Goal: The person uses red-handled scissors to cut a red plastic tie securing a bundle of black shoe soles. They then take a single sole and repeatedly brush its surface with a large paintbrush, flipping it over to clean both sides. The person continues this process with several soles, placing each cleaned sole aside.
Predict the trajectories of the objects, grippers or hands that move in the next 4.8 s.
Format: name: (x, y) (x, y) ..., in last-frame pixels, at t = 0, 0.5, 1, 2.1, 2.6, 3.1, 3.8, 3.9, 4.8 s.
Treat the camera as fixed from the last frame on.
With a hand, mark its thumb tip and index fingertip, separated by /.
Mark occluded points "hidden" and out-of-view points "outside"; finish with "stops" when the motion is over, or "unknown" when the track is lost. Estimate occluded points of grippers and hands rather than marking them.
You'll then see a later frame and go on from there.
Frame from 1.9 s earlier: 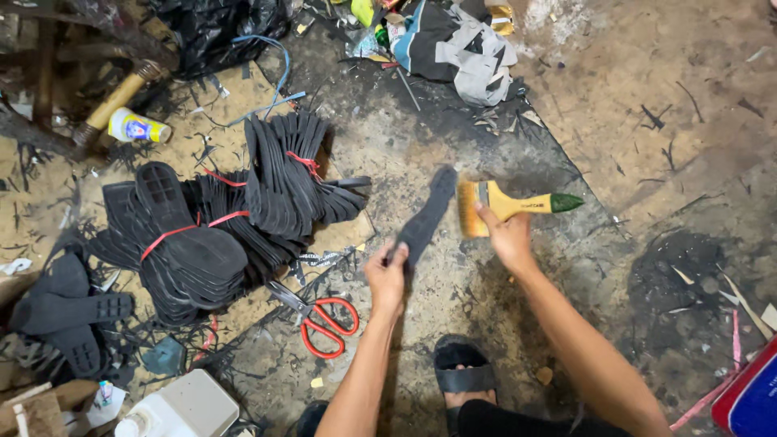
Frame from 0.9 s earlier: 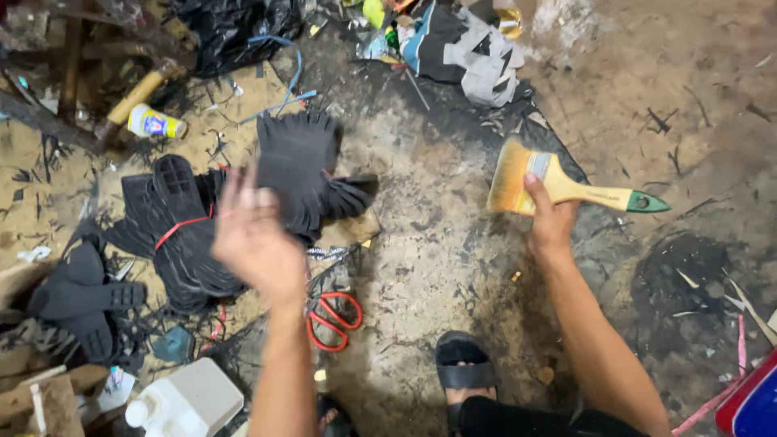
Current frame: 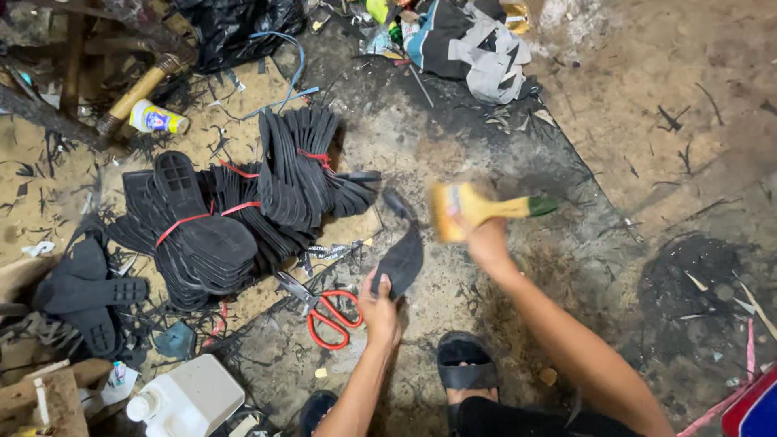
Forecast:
wide wooden paintbrush with green tip: (480, 210) (412, 259) (478, 170) (463, 176) (423, 258) (514, 195) (500, 203) (496, 209) (494, 225)
black rubber shoe sole: (401, 249) (414, 247) (414, 249) (433, 233) (439, 222) (439, 215) (59, 302) (82, 304) (82, 304)
left hand: (388, 273)/(385, 261) (388, 286)/(384, 276) (388, 279)/(383, 267) (418, 308)/(416, 279) (418, 313)/(416, 280) (425, 261)/(417, 237) (83, 316)/(19, 341) (183, 280)/(133, 278) (285, 175)/(272, 161)
right hand: (456, 210)/(464, 198) (405, 263)/(402, 249) (457, 184)/(459, 172) (444, 201)/(444, 194) (424, 238)/(413, 235) (482, 194)/(490, 185) (467, 208)/(472, 199) (462, 215)/(467, 208) (466, 232)/(475, 229)

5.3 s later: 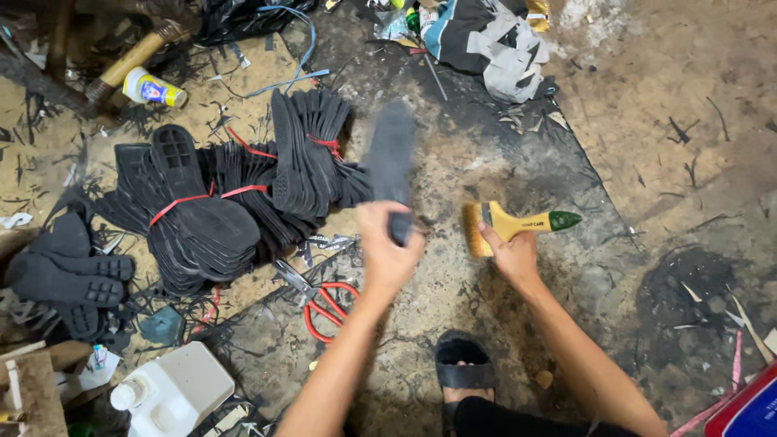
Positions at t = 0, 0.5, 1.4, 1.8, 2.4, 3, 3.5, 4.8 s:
wide wooden paintbrush with green tip: (509, 226) (443, 203) (467, 163) (496, 148) (528, 208) (479, 193) (440, 275) (576, 207)
black rubber shoe sole: (392, 168) (431, 221) (428, 236) (434, 225) (450, 227) (449, 236) (454, 226) (424, 250)
left hand: (406, 235)/(398, 214) (423, 314)/(421, 283) (426, 323)/(422, 301) (434, 273)/(426, 262) (429, 251)/(420, 243) (429, 312)/(431, 279) (431, 313)/(432, 280) (429, 280)/(435, 254)
right hand: (483, 224)/(490, 226) (438, 212)/(441, 198) (444, 199)/(445, 191) (482, 162)/(489, 156) (506, 208)/(514, 206) (467, 207)/(464, 199) (444, 267)/(434, 251) (543, 197)/(555, 182)

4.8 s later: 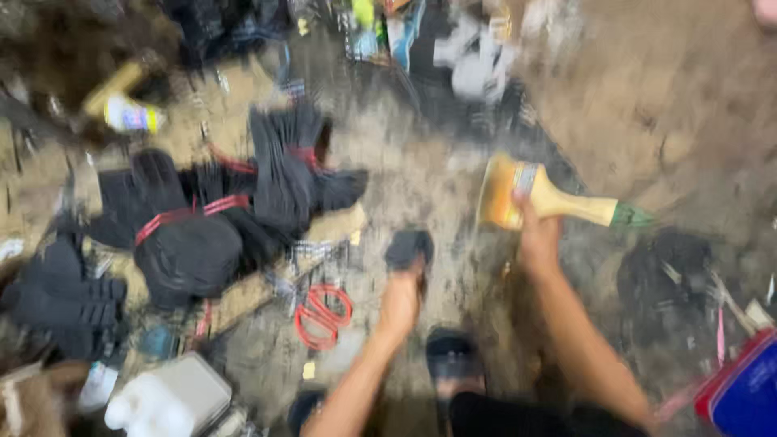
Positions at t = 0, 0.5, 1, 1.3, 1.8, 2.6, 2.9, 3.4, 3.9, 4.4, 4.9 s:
wide wooden paintbrush with green tip: (549, 200) (550, 197) (531, 202) (418, 260) (493, 191) (424, 197) (451, 140) (417, 239) (486, 196) (491, 207) (485, 219)
black rubber shoe sole: (409, 252) (36, 334) (418, 237) (413, 251) (435, 222) (416, 227) (419, 223) (422, 219) (419, 220) (148, 195) (41, 307)
left hand: (416, 282)/(420, 256) (181, 302)/(132, 300) (392, 273)/(390, 254) (387, 284)/(381, 271) (431, 290)/(403, 242) (407, 305)/(402, 277) (407, 306)/(403, 277) (402, 314)/(403, 279) (415, 277)/(406, 250) (132, 302)/(140, 282) (270, 194)/(250, 184)
right hand: (517, 192)/(527, 178) (523, 189)/(535, 180) (499, 198)/(505, 185) (417, 249)/(421, 238) (462, 192)/(466, 180) (418, 206)/(423, 201) (428, 163)/(432, 161) (406, 230)/(400, 221) (456, 196)/(461, 187) (465, 206)/(473, 194) (455, 221)/(458, 215)

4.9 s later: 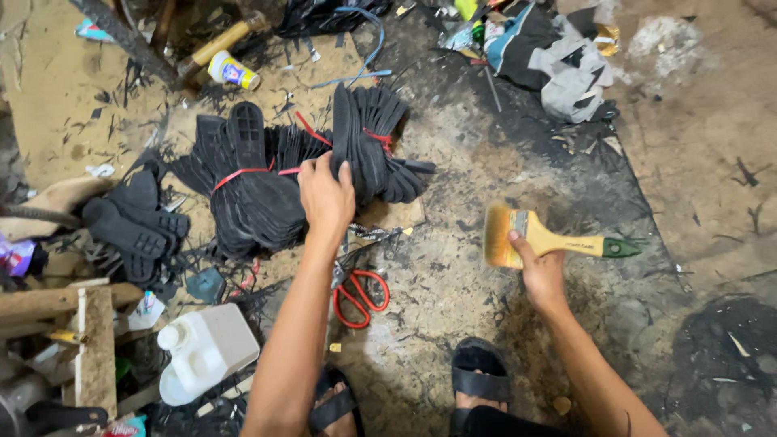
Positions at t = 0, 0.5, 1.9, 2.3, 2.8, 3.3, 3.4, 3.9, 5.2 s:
wide wooden paintbrush with green tip: (546, 240) (553, 252) (516, 160) (543, 157) (613, 242) (460, 267) (474, 219) (499, 157) (597, 234)
black rubber shoe sole: (342, 140) (459, 158) (477, 232) (480, 229) (511, 202) (455, 224) (452, 234) (454, 230) (393, 169)
left hand: (343, 170)/(326, 157) (415, 207)/(420, 193) (452, 314)/(454, 285) (465, 287)/(461, 274) (508, 212)/(494, 198) (443, 312)/(440, 281) (443, 313)/(439, 283) (445, 310)/(442, 281) (380, 201)/(366, 187)
right hand: (514, 235)/(518, 231) (521, 247)/(526, 252) (493, 192)/(510, 202) (513, 175)/(525, 186) (582, 222)/(596, 218) (453, 255)/(458, 247) (456, 234)/(469, 238) (470, 184)/(475, 182) (568, 221)/(580, 215)

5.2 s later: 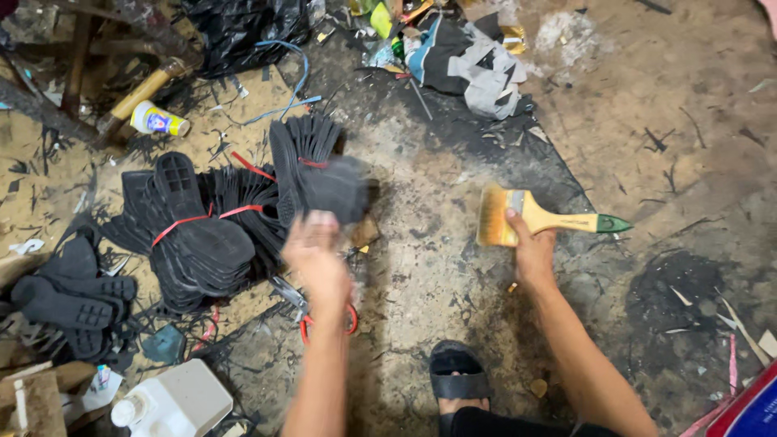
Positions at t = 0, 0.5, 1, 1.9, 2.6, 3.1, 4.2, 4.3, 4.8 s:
wide wooden paintbrush with green tip: (538, 218) (545, 208) (551, 207) (412, 278) (489, 182) (409, 253) (403, 222) (426, 185) (429, 193)
black rubber shoe sole: (333, 192) (418, 256) (48, 416) (407, 255) (428, 223) (408, 240) stops
left hand: (325, 226)/(310, 214) (415, 303)/(427, 274) (189, 381)/(133, 394) (391, 299)/(381, 279) (409, 271)/(405, 241) (412, 326)/(402, 294) (392, 329)/(382, 295) stops
right hand: (510, 212)/(520, 203) (520, 201)/(527, 188) (524, 199)/(529, 188) (411, 266)/(413, 252) (463, 181)/(470, 175) (407, 247)/(412, 236) (397, 242)/(393, 231) (410, 210)/(416, 205) (425, 194)/(428, 182)

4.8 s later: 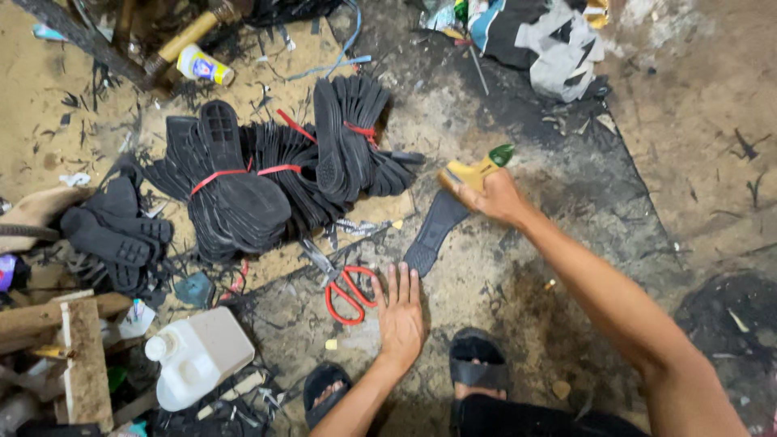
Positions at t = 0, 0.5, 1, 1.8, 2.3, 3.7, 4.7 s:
wide wooden paintbrush with green tip: (474, 174) (528, 190) (473, 245) (519, 257) (522, 225) (550, 234) (470, 181)
black rubber shoe sole: (438, 222) (445, 218) (456, 201) (430, 217) (430, 227) (95, 216) (95, 216)
black rubber shoe sole: hidden hidden hidden hidden hidden (451, 131) (459, 221)
left hand: (416, 307)/(409, 271) (433, 264)/(422, 243) (417, 242)/(426, 240) (440, 235)/(447, 229) (437, 237)/(443, 231) (402, 204)/(408, 186) (446, 305)/(445, 282)
right hand: (469, 174)/(474, 161) (490, 195)/(500, 186) (452, 242)/(456, 221) (485, 248)/(493, 238) (491, 223)/(501, 195) (523, 239)/(534, 236) (461, 204)/(475, 202)

